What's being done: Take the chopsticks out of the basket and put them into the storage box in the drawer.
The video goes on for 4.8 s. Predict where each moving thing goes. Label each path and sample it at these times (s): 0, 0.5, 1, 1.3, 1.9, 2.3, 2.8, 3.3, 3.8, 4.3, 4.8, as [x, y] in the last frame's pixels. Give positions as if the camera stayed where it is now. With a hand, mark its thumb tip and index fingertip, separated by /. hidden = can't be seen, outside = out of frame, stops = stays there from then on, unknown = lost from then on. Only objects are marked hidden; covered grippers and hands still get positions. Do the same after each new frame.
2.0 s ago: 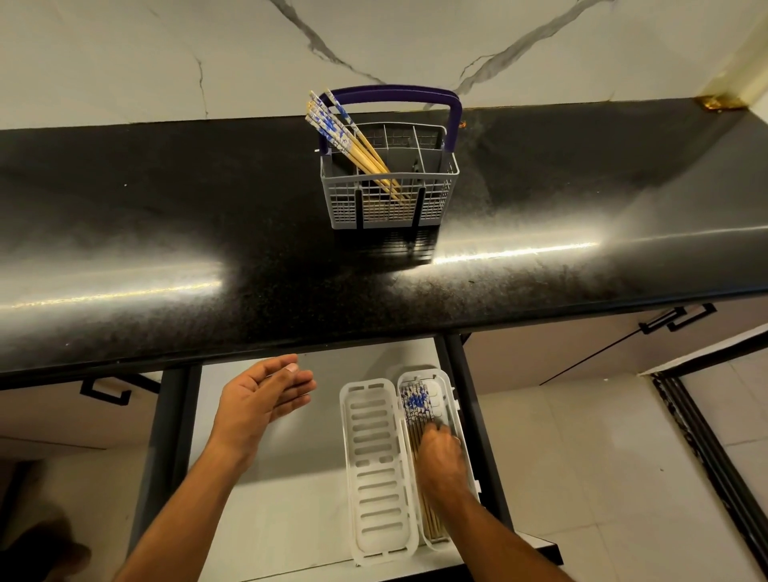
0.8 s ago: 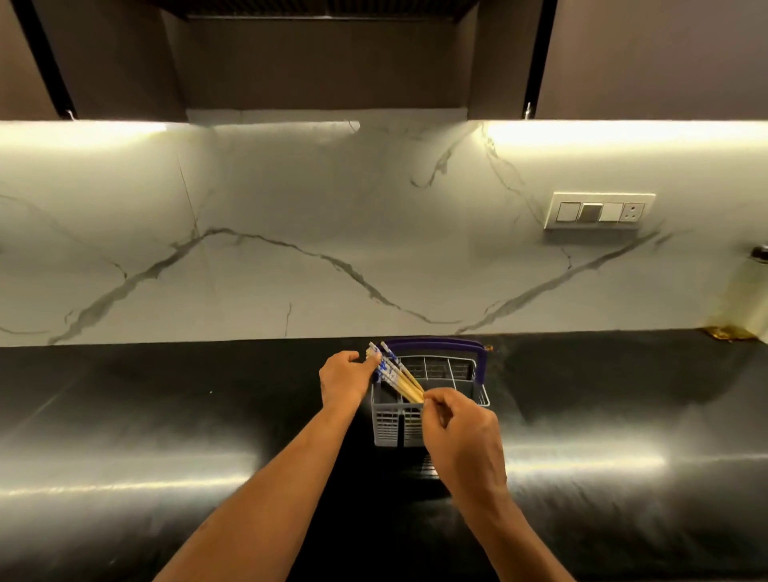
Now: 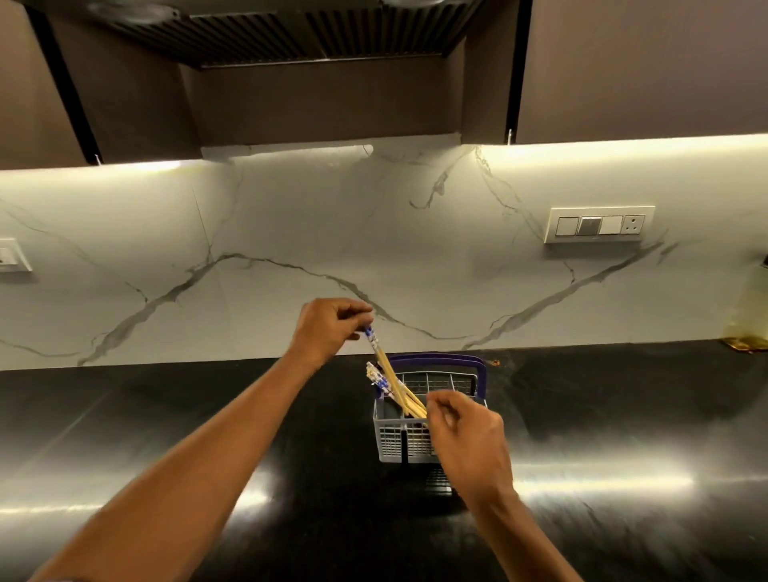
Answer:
pair of blue-patterned wooden chopsticks: [389, 370] [410, 404] [395, 564] outside outside outside stops
pair of blue-patterned wooden chopsticks: hidden hidden hidden hidden hidden hidden hidden hidden hidden [392, 386] [401, 330]
left hand: [368, 319]/[368, 308] [396, 308]/[405, 298] [383, 442]/[393, 430] [388, 564]/[397, 552] outside outside outside [358, 517]/[364, 515] [382, 384]/[382, 394] [371, 348]/[371, 349] [386, 255]/[397, 248]
right hand: [429, 405]/[424, 396] [403, 383]/[394, 378] [392, 529]/[385, 531] outside outside outside outside [425, 581]/[425, 578] [450, 518]/[445, 518] [445, 521]/[439, 517] [405, 339]/[397, 332]

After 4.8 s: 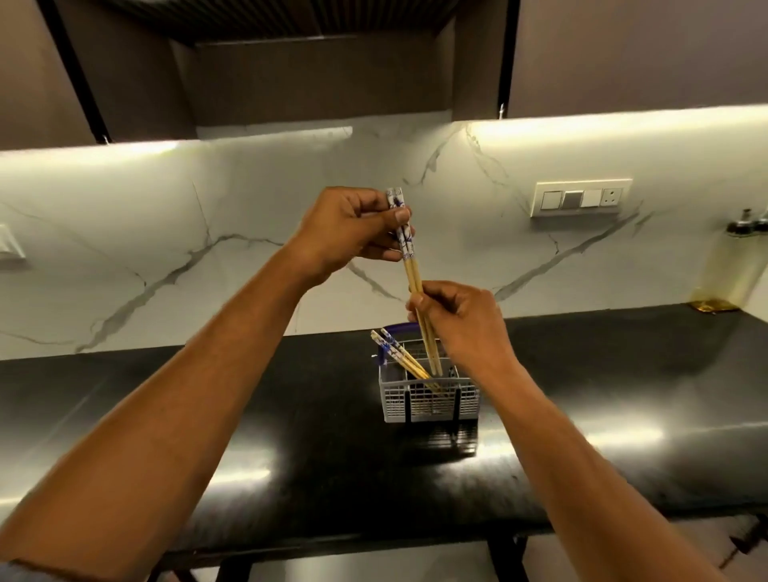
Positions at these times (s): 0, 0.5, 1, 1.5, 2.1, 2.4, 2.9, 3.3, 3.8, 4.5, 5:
pair of blue-patterned wooden chopsticks: [416, 283] [426, 313] [420, 447] outside outside outside outside outside outside stops
left hand: [400, 218]/[408, 213] [426, 232]/[435, 197] [419, 367]/[429, 337] [380, 543]/[382, 545] outside outside outside outside [347, 570]/outside [375, 350]/[378, 356] [381, 338]/[381, 341]
right hand: [417, 294]/[409, 289] [428, 326]/[417, 319] [420, 449]/[411, 451] outside outside outside outside outside outside [410, 399]/[410, 389] [434, 410]/[433, 400]

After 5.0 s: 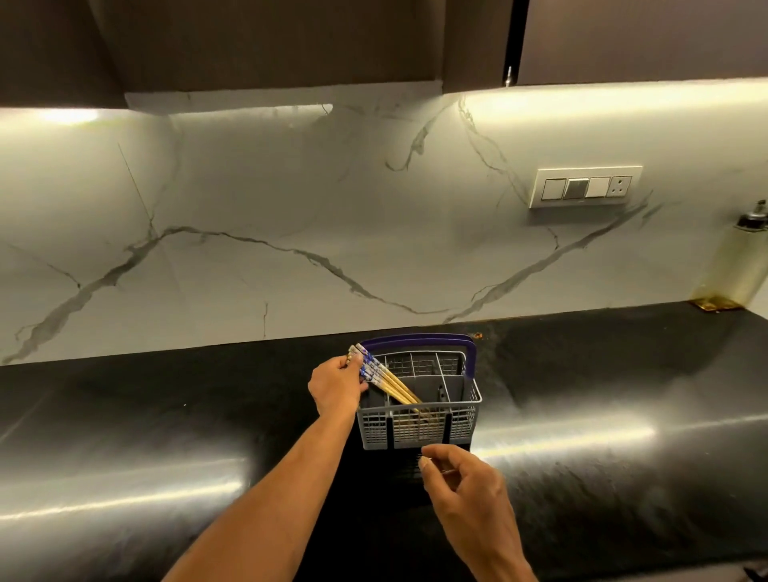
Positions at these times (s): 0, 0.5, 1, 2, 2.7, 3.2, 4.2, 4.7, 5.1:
pair of blue-patterned wooden chopsticks: [390, 386] [373, 380] [394, 397] outside outside outside outside outside outside
left hand: [358, 356]/[358, 359] [325, 319]/[329, 323] [352, 253]/[365, 241] [395, 331]/[408, 323] outside outside outside outside [332, 480]/[344, 476]
right hand: [422, 461]/[420, 447] [424, 469]/[422, 459] [407, 375]/[406, 346] [404, 470]/[391, 475] outside outside outside outside outside/[385, 566]

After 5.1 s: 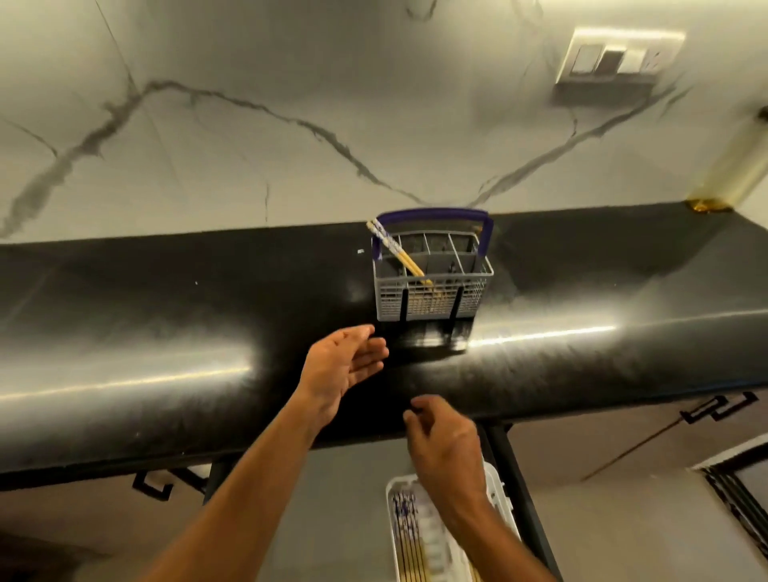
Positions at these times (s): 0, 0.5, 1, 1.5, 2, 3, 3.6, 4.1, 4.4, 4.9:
pair of blue-patterned wooden chopsticks: [407, 259] [407, 259] [411, 258] [398, 234] [445, 257] [449, 268] [417, 471] [434, 581] stops
left hand: [365, 326]/[375, 326] [385, 224]/[380, 246] [384, 224]/[385, 239] [357, 177]/[363, 192] [446, 126]/[446, 151] [462, 119]/[460, 141] [410, 397]/[408, 408] [368, 519]/[376, 544] [365, 517]/[375, 545] [356, 530]/[367, 559]
right hand: [411, 404]/[414, 391] [460, 281]/[458, 278] [498, 315]/[509, 313] [497, 316]/[499, 314] [453, 258]/[451, 233] [449, 270]/[435, 250] [416, 472]/[408, 475] [432, 568]/[426, 573] [433, 553]/[427, 559] [428, 558]/[431, 560]

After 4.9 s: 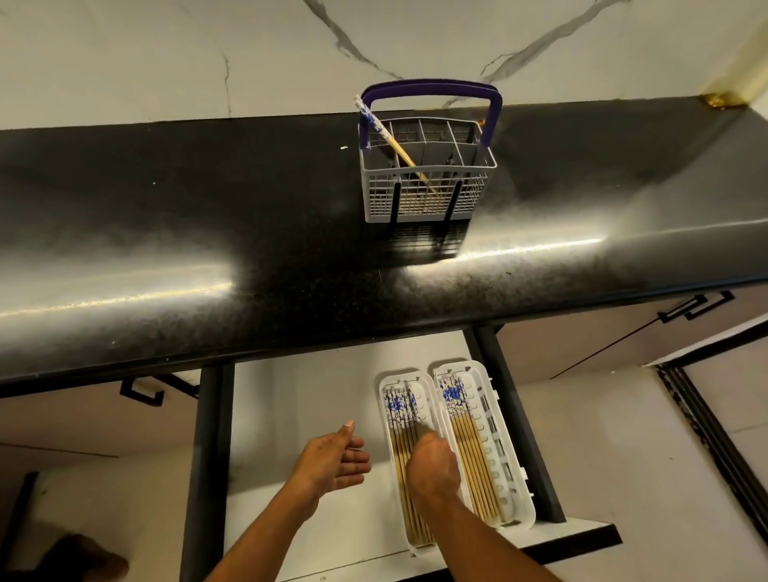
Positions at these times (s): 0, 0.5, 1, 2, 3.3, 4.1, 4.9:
pair of blue-patterned wooden chopsticks: [398, 148] [398, 148] [398, 148] hidden outside [467, 195] [430, 463]
left hand: [353, 424]/[364, 447] [336, 436]/[348, 457] [341, 419]/[354, 442] unknown

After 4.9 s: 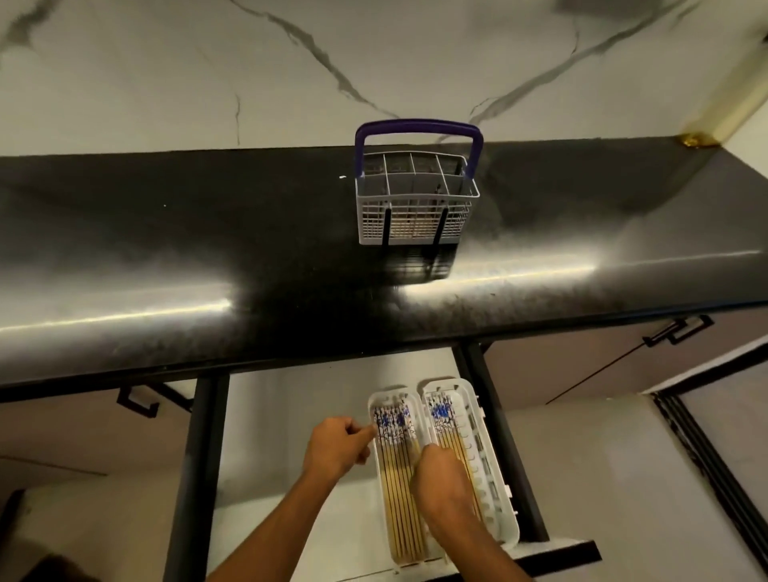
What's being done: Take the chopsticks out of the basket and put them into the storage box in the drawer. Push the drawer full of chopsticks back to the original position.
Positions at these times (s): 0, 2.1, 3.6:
white drawer with dark rails: [353, 473] [360, 477] [362, 375]
left hand: [376, 428]/[369, 444] outside [307, 379]/[304, 320]
right hand: [416, 465]/[416, 467] [581, 540]/[570, 533] [493, 342]/[505, 306]

